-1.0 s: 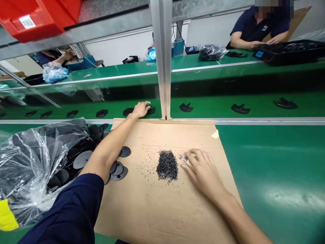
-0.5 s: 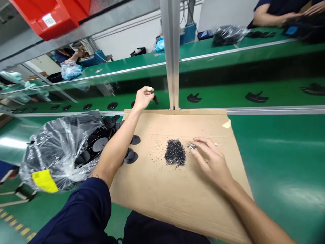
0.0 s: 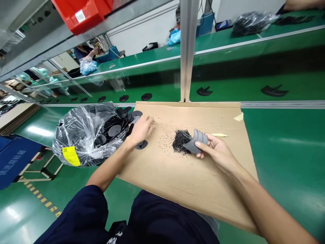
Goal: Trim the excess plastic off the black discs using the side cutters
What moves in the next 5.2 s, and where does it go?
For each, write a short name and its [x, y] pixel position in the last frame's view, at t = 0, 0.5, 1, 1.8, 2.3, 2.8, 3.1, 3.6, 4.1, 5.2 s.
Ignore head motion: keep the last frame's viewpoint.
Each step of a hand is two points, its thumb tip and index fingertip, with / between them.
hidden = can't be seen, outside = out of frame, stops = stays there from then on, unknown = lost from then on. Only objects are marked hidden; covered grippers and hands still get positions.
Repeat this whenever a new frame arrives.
yellow-handled side cutters: [212, 136] [212, 136] [212, 136] [212, 136] [212, 136] [212, 136] [212, 136] [212, 136] [200, 140] [195, 144]
curved black plastic piece: [196, 142] [194, 149] [190, 150] [187, 148] [184, 153] [184, 154] [183, 155] [184, 152] [178, 144] [176, 143]
black oval plastic disc: [142, 144] [181, 140] [185, 148] [184, 149] [184, 156] [184, 157] [183, 158] [183, 155] [177, 147] [176, 145]
left hand: [155, 128]/[157, 126] [173, 134]/[177, 136] [181, 144]/[184, 137] [183, 148]/[186, 142] [184, 155]/[189, 149] [183, 155]/[188, 148] [183, 156]/[189, 150] [183, 153]/[186, 148] [179, 144]/[182, 140] [181, 147]/[184, 140]
right hand: [193, 141]/[194, 140] [190, 146]/[189, 141] [185, 146]/[188, 148] [186, 149]/[187, 152] [187, 155]/[182, 154] [189, 155]/[182, 154] [188, 155]/[182, 156] [184, 157]/[182, 153] [201, 144]/[201, 137] [192, 148]/[190, 139]

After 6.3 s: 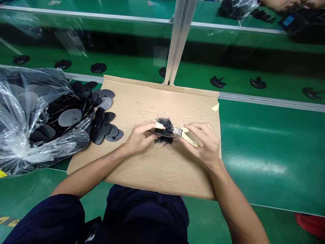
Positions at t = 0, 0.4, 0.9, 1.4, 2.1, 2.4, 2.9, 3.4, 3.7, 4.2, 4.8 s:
yellow-handled side cutters: [185, 136] [182, 137] [181, 138] [179, 133] [182, 135] [182, 134] [184, 132] stops
curved black plastic piece: [162, 131] [163, 134] [163, 136] [162, 123] [150, 64] [120, 69] stops
black oval plastic disc: [162, 134] [164, 138] [164, 139] [161, 126] [148, 66] [121, 70] stops
curved black plastic piece: [162, 72] [162, 72] [162, 72] [162, 72] [162, 72] [164, 75] [160, 67] [178, 145] [177, 144] [180, 150] [175, 145]
black oval plastic disc: [112, 131] [112, 131] [112, 131] [112, 131] [112, 131] [112, 131] [112, 131] [114, 129] [115, 128] [175, 141] [171, 143]
left hand: [160, 132]/[166, 129] [161, 134]/[166, 132] [160, 136]/[166, 134] [158, 126]/[159, 122] [146, 70]/[145, 67] [166, 72]/[166, 71] [153, 63]/[150, 62] [120, 124]/[119, 125] [115, 121]/[116, 123] [163, 134]/[168, 137] [166, 138]/[171, 129]
right hand: [179, 137]/[180, 126] [178, 138]/[177, 127] [178, 139]/[178, 132] [176, 136]/[177, 125] [178, 137]/[179, 128] [178, 136]/[179, 129] [186, 130]/[181, 119] [173, 139]/[172, 134] [173, 137]/[171, 130] [173, 145]/[170, 134] [170, 141]/[170, 140]

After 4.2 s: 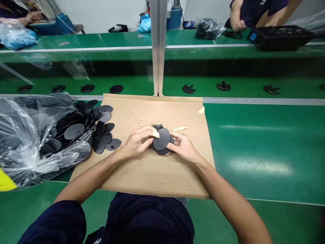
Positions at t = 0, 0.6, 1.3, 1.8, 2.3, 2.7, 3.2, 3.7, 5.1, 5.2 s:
yellow-handled side cutters: [176, 130] [176, 130] [176, 130] [176, 130] [176, 130] [176, 130] [171, 134] [169, 136] [167, 138] [167, 139]
curved black plastic piece: [167, 146] [164, 144] [157, 142] [156, 145] [156, 145] [154, 146] [148, 137] stops
black oval plastic disc: [161, 139] [159, 142] [156, 144] [156, 147] [156, 148] [154, 149] [147, 139] stops
left hand: [153, 136]/[158, 138] [157, 140]/[160, 132] [160, 148]/[162, 138] [158, 147]/[161, 142] [159, 148]/[160, 144] [161, 150]/[160, 145] [156, 140]/[157, 133] stops
right hand: [162, 144]/[161, 137] [160, 141]/[161, 141] [162, 146]/[158, 144] [164, 146]/[157, 144] [163, 147]/[156, 145] [161, 149]/[156, 147] [169, 141]/[169, 127] [166, 141]/[164, 131] [162, 142]/[161, 139] [162, 141]/[161, 138]

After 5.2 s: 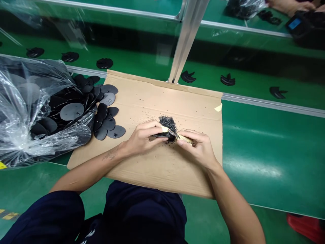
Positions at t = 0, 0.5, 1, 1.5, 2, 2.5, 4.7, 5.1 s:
yellow-handled side cutters: [183, 138] [181, 133] [179, 139] [186, 137] [184, 137] [184, 137] [192, 128] [193, 129]
curved black plastic piece: [162, 134] [160, 129] [161, 128] [163, 127] [166, 133] [167, 134] [136, 60] [136, 60]
black oval plastic disc: [161, 136] [159, 131] [161, 126] [163, 129] [166, 136] [167, 137] [136, 62] [136, 62]
curved black plastic piece: [188, 77] [188, 77] [188, 77] [188, 77] [188, 77] [188, 77] [171, 77] [161, 61]
left hand: [167, 138]/[169, 131] [164, 132]/[167, 127] [162, 124]/[159, 120] [161, 128]/[165, 127] [164, 133]/[169, 131] [164, 134]/[170, 132] [177, 72]/[178, 73] [158, 59]/[162, 53]
right hand: [175, 139]/[172, 135] [177, 135]/[178, 127] [174, 142]/[173, 132] [178, 140]/[181, 128] [178, 140]/[179, 127] [180, 139]/[179, 130] [187, 130]/[186, 123] [188, 128]/[186, 123]

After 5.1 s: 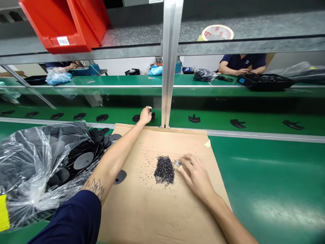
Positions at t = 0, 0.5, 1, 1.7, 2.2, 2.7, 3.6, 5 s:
yellow-handled side cutters: [182, 167] [175, 166] stops
curved black plastic piece: [152, 115] [166, 165] [165, 179] [169, 179] [170, 175] [165, 179] [166, 185] [160, 185]
black oval plastic disc: [120, 177] [118, 175] [115, 174] [162, 176] [152, 164] [161, 176] [162, 183] [161, 189]
left hand: [150, 113]/[152, 110] [169, 160]/[168, 155] [109, 177]/[111, 179] [165, 177]/[173, 170] [153, 159]/[152, 156] [161, 171]/[160, 165] [163, 178]/[165, 172] [164, 190]/[166, 182]
right hand: [179, 166]/[178, 162] [170, 172]/[165, 158] [165, 178]/[163, 172] [169, 177]/[164, 168] [171, 171]/[172, 168] [164, 180]/[167, 176] [163, 179]/[167, 182] [166, 187]/[159, 182]

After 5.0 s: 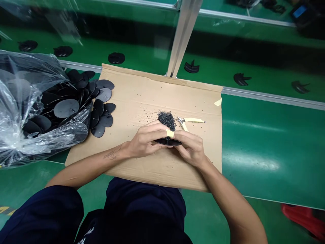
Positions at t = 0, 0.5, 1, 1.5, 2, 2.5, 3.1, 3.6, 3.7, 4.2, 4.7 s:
yellow-handled side cutters: [186, 123] [186, 123] [186, 123] [186, 123] [187, 127] [186, 120] [181, 132] [181, 133] [181, 132] [180, 130] [177, 137]
curved black plastic piece: [169, 140] [170, 139] [168, 136] [155, 144] hidden hidden [160, 126] [160, 127] [160, 126] [160, 128] [159, 120]
black oval plastic disc: [168, 142] [169, 142] [169, 138] [164, 149] [161, 127] [156, 125] [158, 129] [158, 130] [159, 129] [160, 130] [158, 122]
left hand: [172, 143]/[175, 137] [173, 143]/[175, 139] [166, 140]/[176, 134] [171, 142]/[169, 144] [167, 122]/[166, 118] [166, 123]/[164, 118] [167, 130]/[166, 123] [169, 131]/[166, 125] [169, 133]/[166, 126] [169, 133]/[169, 126] [162, 119]/[161, 113]
right hand: [172, 140]/[165, 136] [171, 141]/[166, 137] [174, 138]/[171, 138] [171, 142]/[170, 143] [175, 132]/[179, 119] [185, 126]/[185, 114] [175, 136]/[174, 123] [176, 135]/[174, 124] [176, 136]/[174, 126] [175, 133]/[173, 122] [171, 142]/[169, 131]

